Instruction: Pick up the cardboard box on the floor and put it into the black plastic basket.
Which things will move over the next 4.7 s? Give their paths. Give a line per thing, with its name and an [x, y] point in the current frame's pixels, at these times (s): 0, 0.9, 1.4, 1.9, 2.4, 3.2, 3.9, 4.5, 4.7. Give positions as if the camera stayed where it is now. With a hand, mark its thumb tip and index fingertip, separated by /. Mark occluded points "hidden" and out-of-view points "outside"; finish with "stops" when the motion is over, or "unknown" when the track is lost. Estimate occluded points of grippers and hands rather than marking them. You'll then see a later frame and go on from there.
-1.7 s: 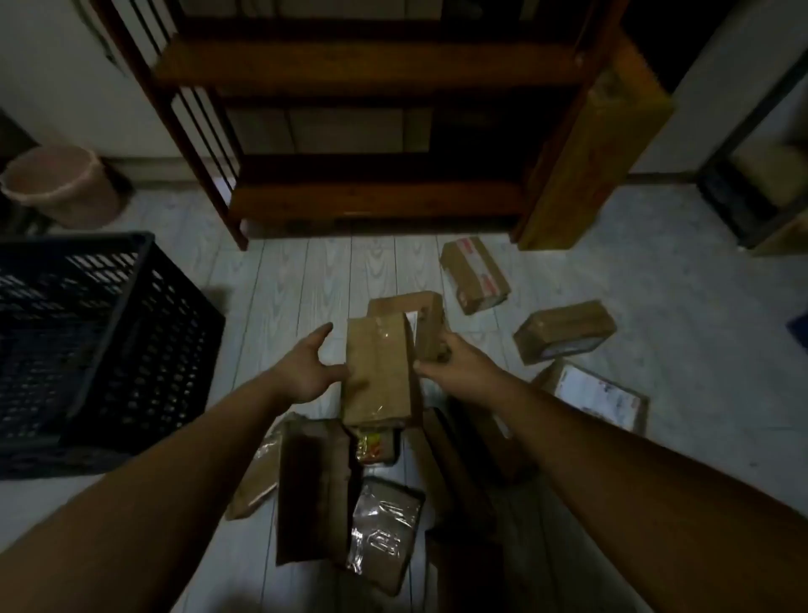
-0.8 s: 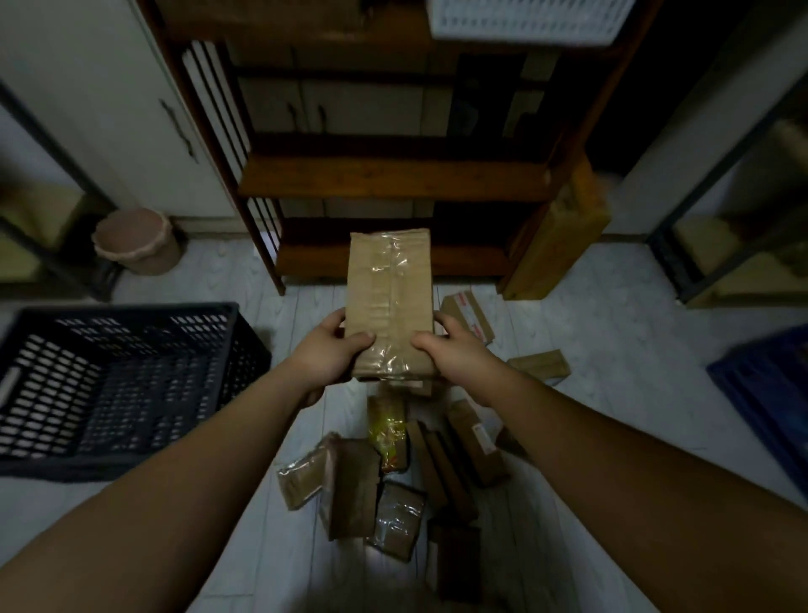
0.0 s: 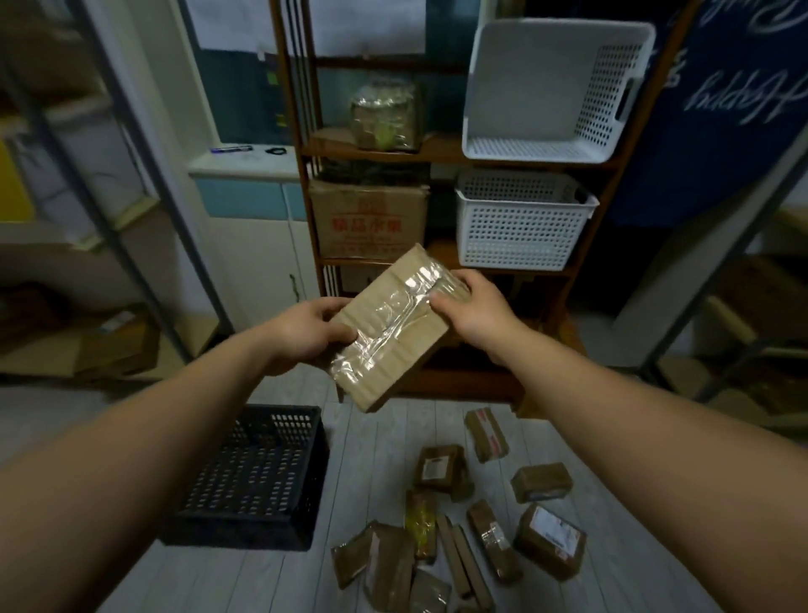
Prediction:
plain taped cardboard box: [394, 326] [138, 295] [165, 319] [210, 421] [226, 460] [225, 453] stops
left hand: [357, 329]/[362, 303] [84, 302]/[75, 266] [130, 325]/[131, 297] [188, 430]/[194, 407] [207, 468]/[210, 450] [190, 416]/[192, 401] [151, 304]/[171, 276] [346, 416]/[368, 361] [407, 431]/[419, 373]
right hand: [427, 289]/[445, 268] [153, 304]/[202, 268] [167, 328]/[208, 296] [213, 431]/[241, 403] [229, 470]/[251, 446] [225, 406]/[242, 407] [205, 297]/[251, 290] [453, 493]/[521, 466] [533, 519]/[585, 483]

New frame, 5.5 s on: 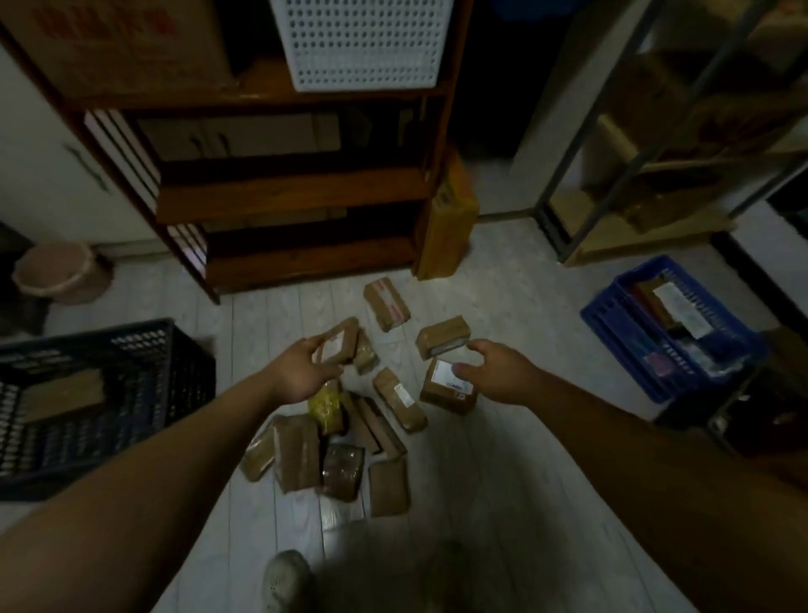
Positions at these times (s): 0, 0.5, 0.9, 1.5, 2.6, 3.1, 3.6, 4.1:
small taped cardboard box: [389, 487] [389, 487] [383, 484] [367, 462] outside outside outside [24, 356]
left hand: [345, 364]/[328, 336] [370, 448]/[358, 428] [369, 474]/[370, 478] [354, 434]/[349, 429] outside outside outside outside
right hand: [453, 366]/[469, 345] [412, 437]/[418, 426] [389, 478]/[394, 476] [374, 447]/[374, 431] outside outside outside [34, 358]/[54, 328]

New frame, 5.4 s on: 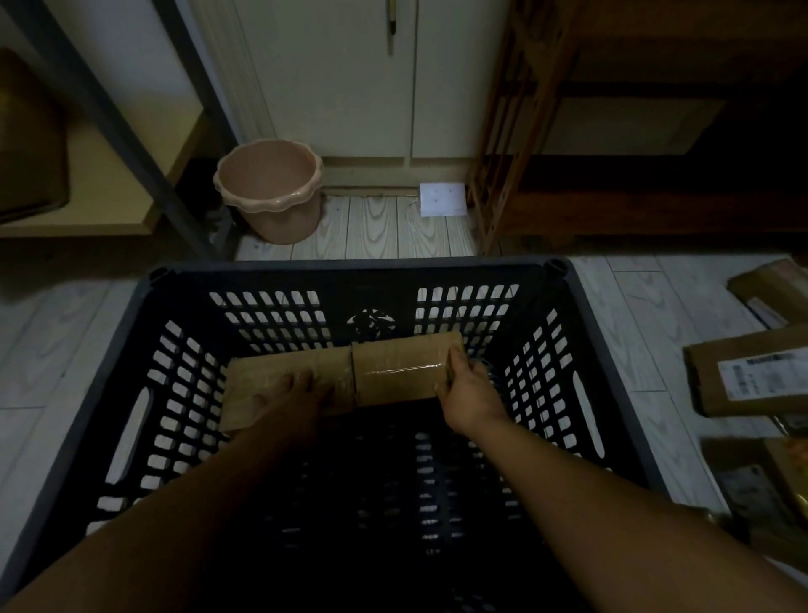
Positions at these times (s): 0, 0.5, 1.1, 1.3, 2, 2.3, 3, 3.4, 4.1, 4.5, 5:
small taped cardboard box: [405, 368] [408, 360] [406, 362] [407, 359] [423, 362] stops
left hand: [339, 415]/[331, 376] [372, 392]/[358, 341] [319, 427]/[316, 368] [317, 387]/[286, 336] unknown
right hand: [439, 377]/[453, 337] [437, 382]/[453, 338] [431, 383]/[448, 343] [446, 361]/[469, 325] unknown

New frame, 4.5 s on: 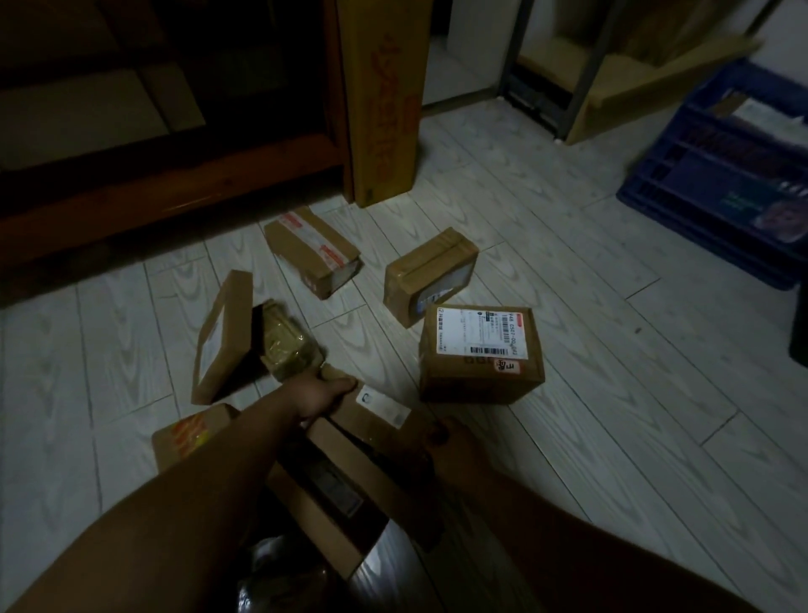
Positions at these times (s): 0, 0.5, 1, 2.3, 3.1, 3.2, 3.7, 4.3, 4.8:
long cardboard box with pale green label: [376, 412] [317, 337] hidden hidden outside outside outside outside outside
left hand: [361, 373]/[330, 374] [192, 321]/[157, 321] unknown
right hand: [424, 437]/[429, 430] [390, 329]/[413, 322] unknown

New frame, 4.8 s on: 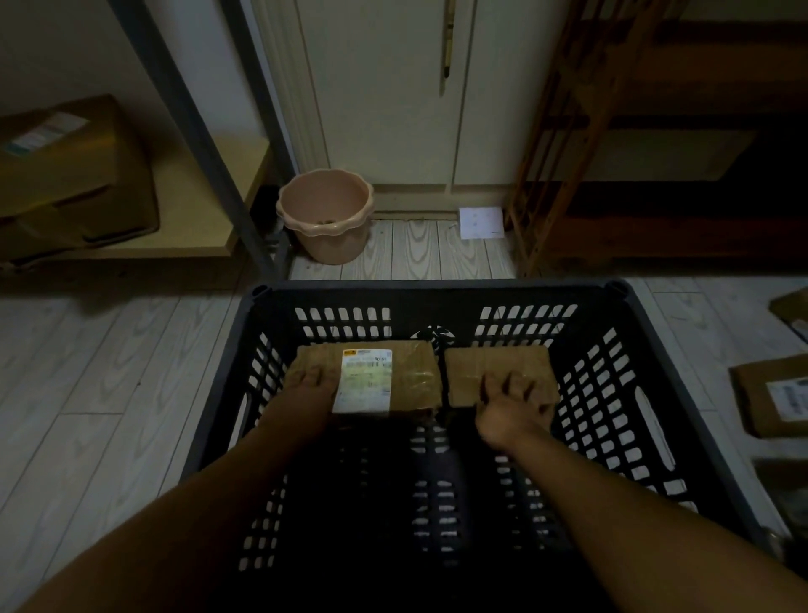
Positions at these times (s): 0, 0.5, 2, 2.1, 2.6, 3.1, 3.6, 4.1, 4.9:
right hand: [479, 403]/[492, 367] [470, 395]/[483, 348] unknown

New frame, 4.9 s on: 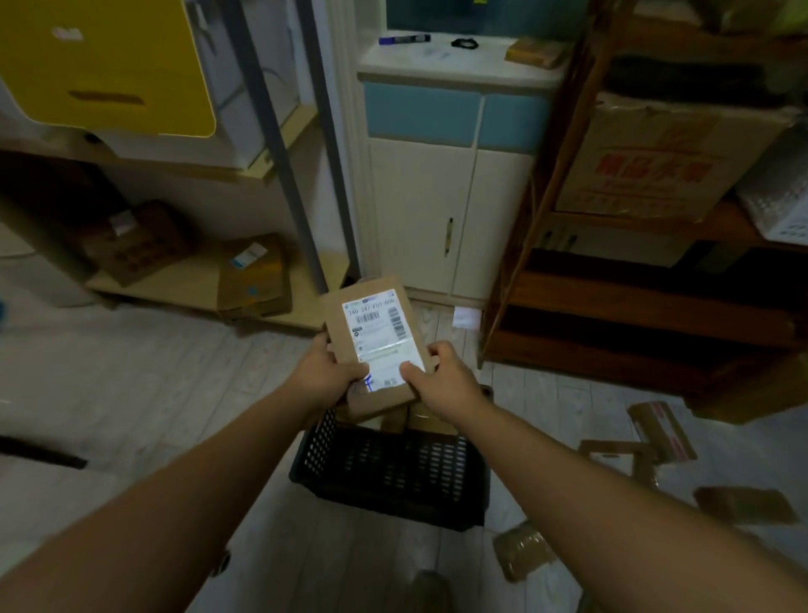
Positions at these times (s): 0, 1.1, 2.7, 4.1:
cardboard box with white barcode label: [376, 345] [351, 451] [350, 457] hidden
left hand: [366, 373]/[347, 339] [339, 433]/[341, 429] [343, 462]/[345, 451] outside
right hand: [401, 361]/[420, 348] [364, 437]/[362, 430] [361, 464]/[366, 453] outside

